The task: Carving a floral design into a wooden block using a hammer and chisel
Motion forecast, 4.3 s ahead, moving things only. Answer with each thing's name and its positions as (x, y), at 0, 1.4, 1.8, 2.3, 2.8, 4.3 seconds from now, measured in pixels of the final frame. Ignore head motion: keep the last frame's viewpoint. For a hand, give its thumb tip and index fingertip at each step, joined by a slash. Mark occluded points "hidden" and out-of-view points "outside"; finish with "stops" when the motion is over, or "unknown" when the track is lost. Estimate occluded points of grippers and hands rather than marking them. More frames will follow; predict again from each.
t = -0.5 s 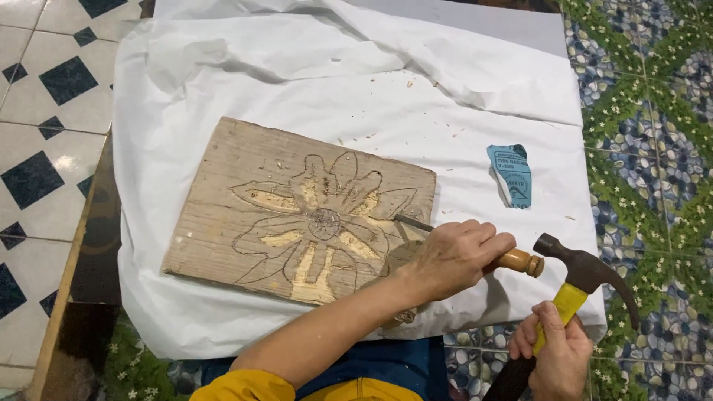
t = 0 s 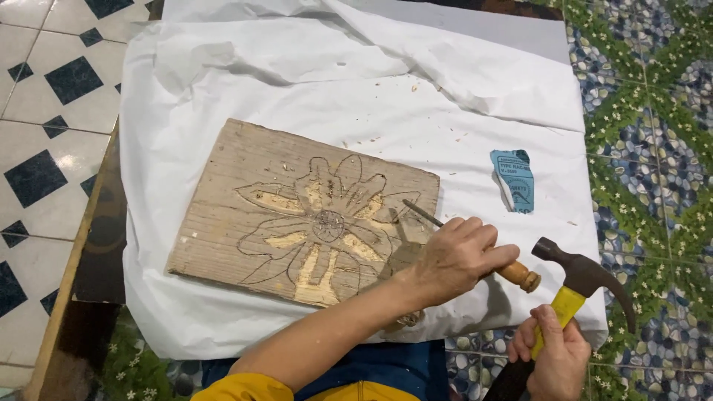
claw hammer with yellow and black handle: (558, 315) (561, 315) (562, 314) (569, 327) (586, 329) (550, 321)
left hand: (504, 252)/(508, 250) (508, 270)/(518, 256) (514, 266)/(513, 250) (503, 252)/(501, 247) stops
right hand: (548, 309)/(536, 311) (554, 307)/(537, 312) (555, 309)/(537, 312) (559, 321)/(539, 325) (574, 320)/(559, 326) (542, 316)/(523, 322)

